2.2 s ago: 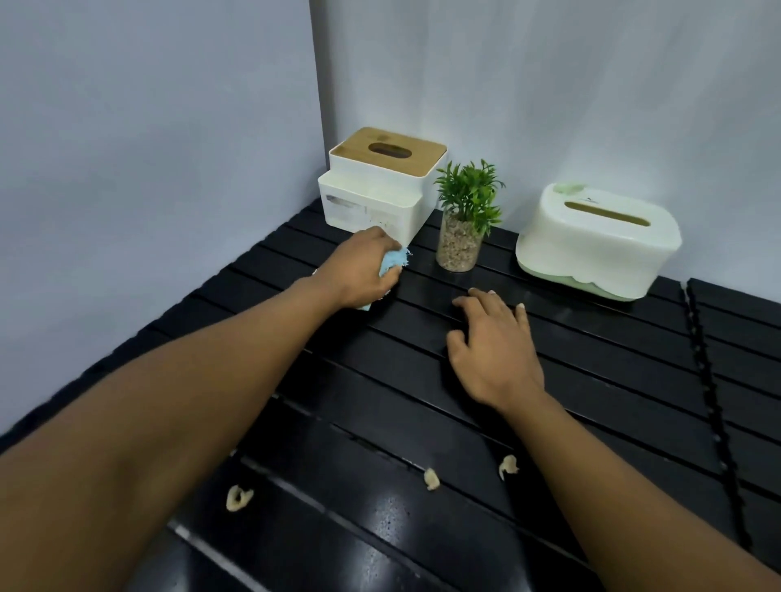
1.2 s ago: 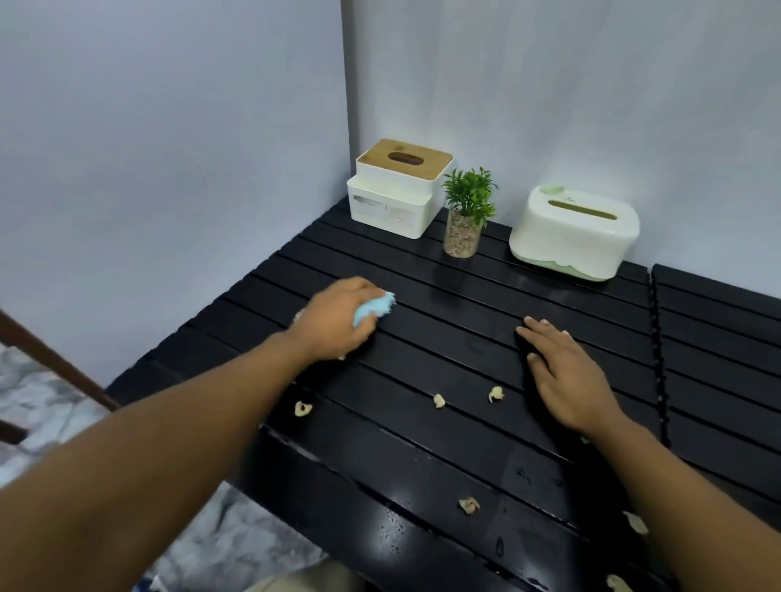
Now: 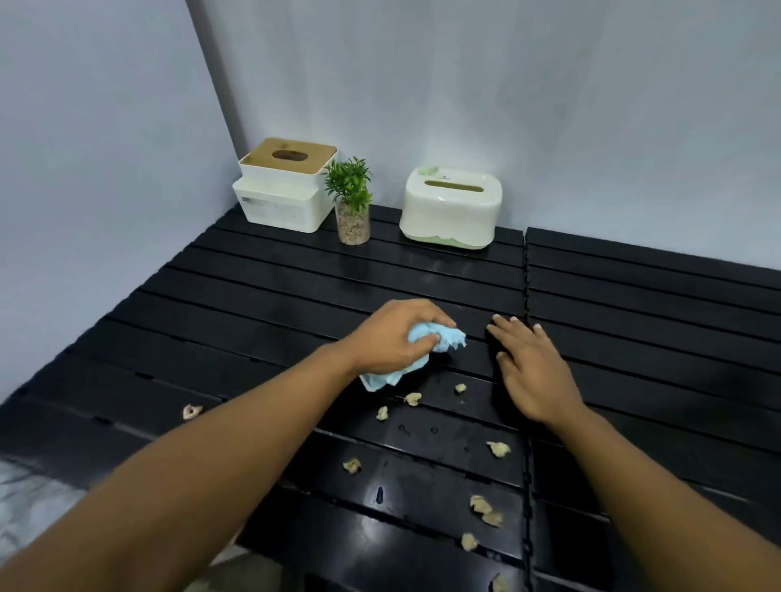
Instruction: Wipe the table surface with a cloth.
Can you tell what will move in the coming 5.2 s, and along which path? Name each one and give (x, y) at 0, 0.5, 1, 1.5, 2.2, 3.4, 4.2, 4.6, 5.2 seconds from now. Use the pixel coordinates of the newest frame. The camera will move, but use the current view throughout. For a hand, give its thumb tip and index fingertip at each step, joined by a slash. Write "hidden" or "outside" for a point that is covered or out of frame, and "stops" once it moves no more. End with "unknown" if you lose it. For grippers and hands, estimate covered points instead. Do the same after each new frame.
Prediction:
light blue cloth: (421, 344) (465, 350) (207, 302) (144, 354) (196, 360) (231, 417) (229, 412) (375, 435) (243, 434)
bunch of beige food scraps: (445, 452) (445, 452) (445, 452) (445, 452) (445, 452) (445, 452) (445, 452) (443, 463) (463, 499)
left hand: (438, 335)/(452, 323) (470, 352)/(479, 337) (220, 290)/(230, 272) (143, 355)/(152, 330) (192, 350)/(210, 335) (232, 412)/(239, 390) (225, 409)/(228, 389) (372, 436)/(370, 409) (237, 440)/(240, 412)
right hand: (501, 350)/(488, 320) (507, 352)/(502, 319) (354, 335)/(350, 305) (274, 342)/(273, 311) (326, 322)/(316, 310) (481, 398)/(473, 364) (532, 458)/(520, 414) (531, 460)/(522, 417) (547, 508)/(544, 450)

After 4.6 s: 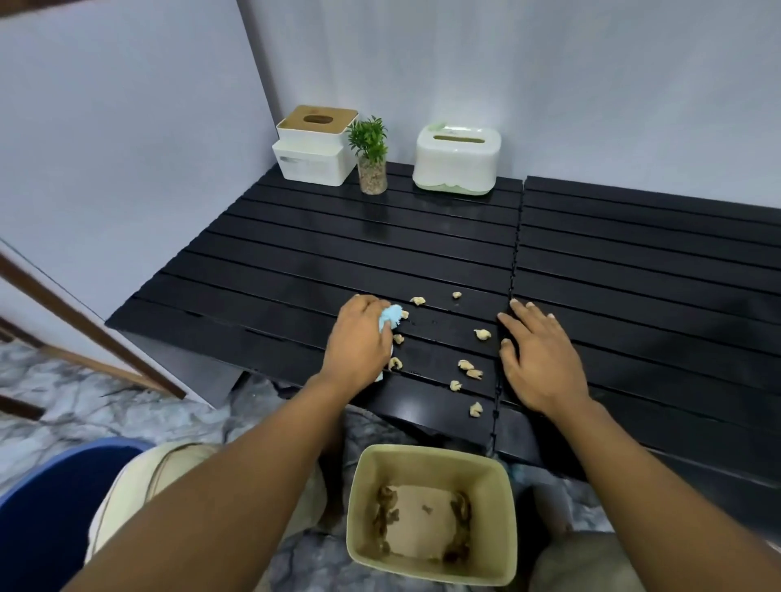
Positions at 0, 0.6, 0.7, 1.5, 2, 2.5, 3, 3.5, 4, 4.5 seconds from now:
light blue cloth: (389, 320) (294, 318) (333, 326) (387, 293) (428, 283) (471, 319) (393, 274) (417, 326) (402, 273) (456, 320)
bunch of beige food scraps: (442, 349) (450, 351) (450, 351) (450, 351) (450, 351) (465, 362) (468, 392) stops
left hand: (387, 318)/(385, 303) (290, 320)/(291, 304) (329, 329)/(329, 311) (386, 290)/(388, 275) (426, 275)/(430, 262) (473, 311)/(487, 307) (394, 261)/(405, 253) (412, 322)/(420, 313) (399, 261)/(408, 256) (463, 306)/(479, 300)
right hand: (506, 337)/(503, 311) (513, 362)/(517, 332) (512, 363)/(517, 332) (512, 362)/(516, 331) (513, 361)/(517, 331) (516, 360)/(517, 329) (516, 361)/(517, 330) (518, 361)/(517, 330) (519, 360)/(518, 329) (527, 361)/(517, 328)

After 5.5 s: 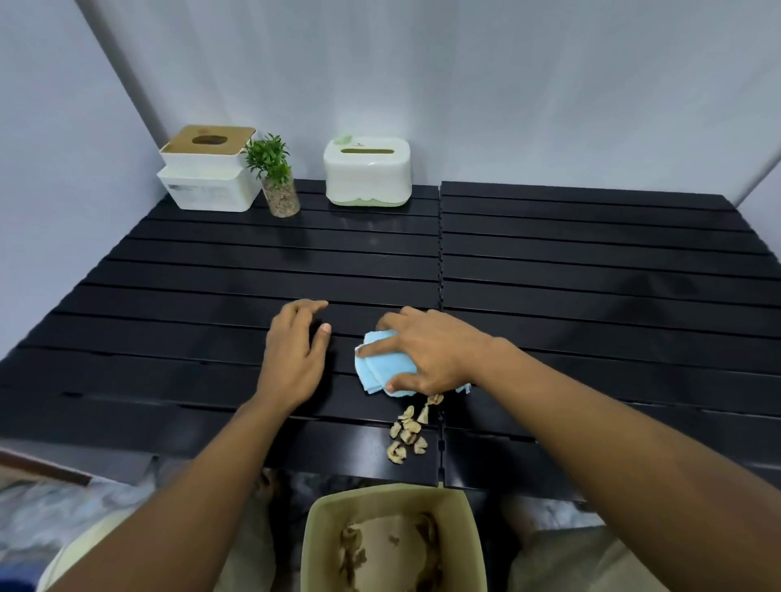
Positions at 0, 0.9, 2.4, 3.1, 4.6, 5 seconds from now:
light blue cloth: (388, 364) (465, 319) (468, 391) (438, 344) (445, 351) (410, 404)
left hand: (322, 324)/(324, 302) (332, 329)/(334, 313) (344, 356)/(352, 330) (348, 390)/(356, 360) (342, 388)/(355, 358) (341, 391)/(355, 361)
right hand: (383, 377)/(357, 344) (467, 299)/(450, 298) (467, 438)/(456, 383) (440, 376)/(426, 341) (448, 391)/(432, 355) (416, 447)/(388, 405)

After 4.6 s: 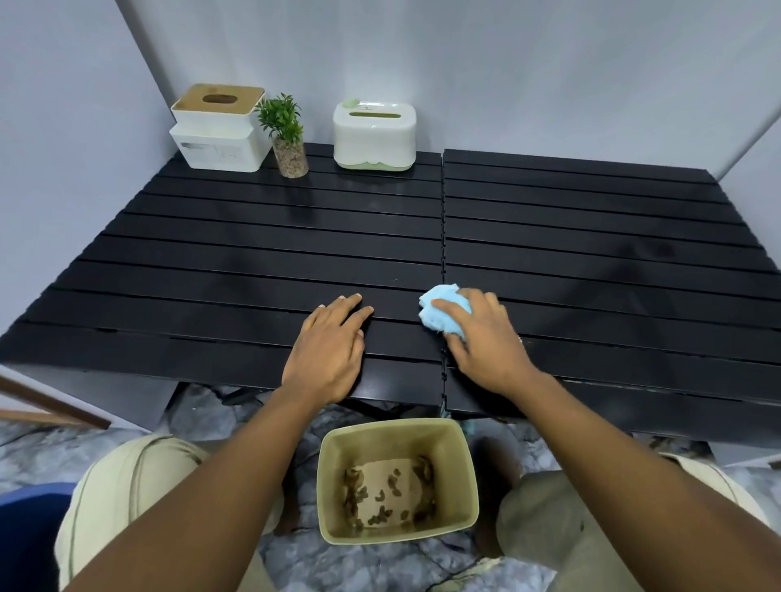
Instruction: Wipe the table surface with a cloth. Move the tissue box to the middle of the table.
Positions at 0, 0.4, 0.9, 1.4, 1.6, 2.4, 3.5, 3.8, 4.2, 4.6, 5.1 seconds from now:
light blue cloth: (444, 309) (412, 353) (452, 316) (496, 331) (575, 353) (749, 397) outside outside hidden hidden hidden
white rounded tissue box: (375, 136) (375, 136) (375, 136) (375, 136) (375, 136) (375, 136) (375, 136) (375, 136) (375, 136) (379, 133) (471, 139)
left hand: (356, 327)/(367, 303) (356, 329)/(367, 305) (362, 327)/(369, 304) (470, 313)/(471, 301) (575, 334)/(569, 321) outside (721, 307)/(720, 262) (488, 202)/(474, 160) (364, 155)/(320, 103) (364, 158)/(336, 108) (460, 160)/(435, 105)
right hand: (451, 331)/(437, 300) (424, 372)/(400, 336) (463, 288)/(475, 257) (512, 313)/(518, 277) (621, 342)/(626, 304) outside (779, 323)/(773, 297) (543, 226)/(556, 186) (383, 161)/(414, 97) (382, 161)/(415, 106) (477, 163)/(520, 106)

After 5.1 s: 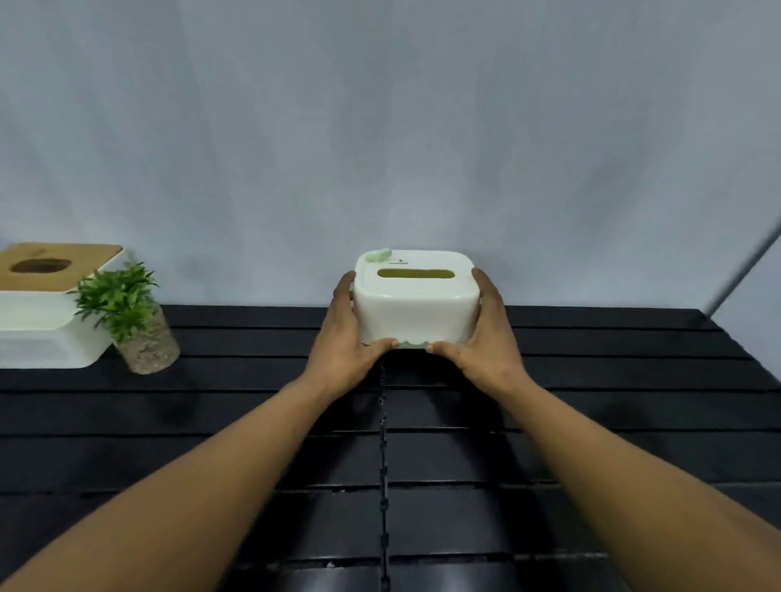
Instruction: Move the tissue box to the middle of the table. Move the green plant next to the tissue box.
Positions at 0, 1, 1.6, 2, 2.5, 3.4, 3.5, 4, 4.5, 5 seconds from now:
white rounded tissue box: (415, 298) (483, 295) (493, 295) stops
small green potted plant: (146, 318) (146, 318) (146, 318) (155, 314) (172, 313) (406, 324) stops
left hand: (400, 340)/(358, 268) (477, 334)/(431, 264) (223, 431)/(217, 373) (139, 456)/(139, 398) (142, 455)/(142, 400) (340, 423)/(318, 377) (341, 423)/(318, 378) (337, 423)/(318, 377) (337, 424)/(318, 378) (311, 437)/(300, 382)
right hand: (425, 345)/(474, 267) (500, 339)/(564, 267) (261, 367)/(272, 331) (109, 376)/(154, 314) (124, 356)/(166, 317) (386, 364)/(417, 324) (385, 363)/(417, 322) (390, 368)/(415, 330) (386, 365)/(415, 329) (408, 380)/(448, 346)

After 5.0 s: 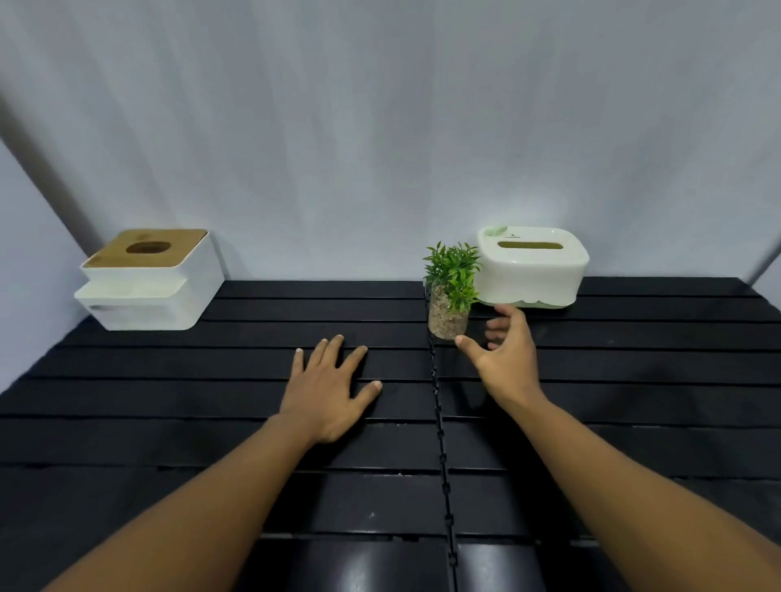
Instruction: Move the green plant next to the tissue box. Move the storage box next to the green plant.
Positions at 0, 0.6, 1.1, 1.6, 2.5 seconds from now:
white storage box with wooden lid: (149, 278) (149, 278) (151, 279) (223, 282) (345, 277)
left hand: (379, 380)/(362, 340) (145, 349)/(86, 303) (131, 317)/(93, 260) (209, 325)/(163, 265) (333, 316)/(297, 259)
right hand: (456, 337)/(491, 309) (192, 341)/(228, 276) (151, 321)/(185, 246) (236, 328)/(264, 247) (360, 318)/(394, 259)

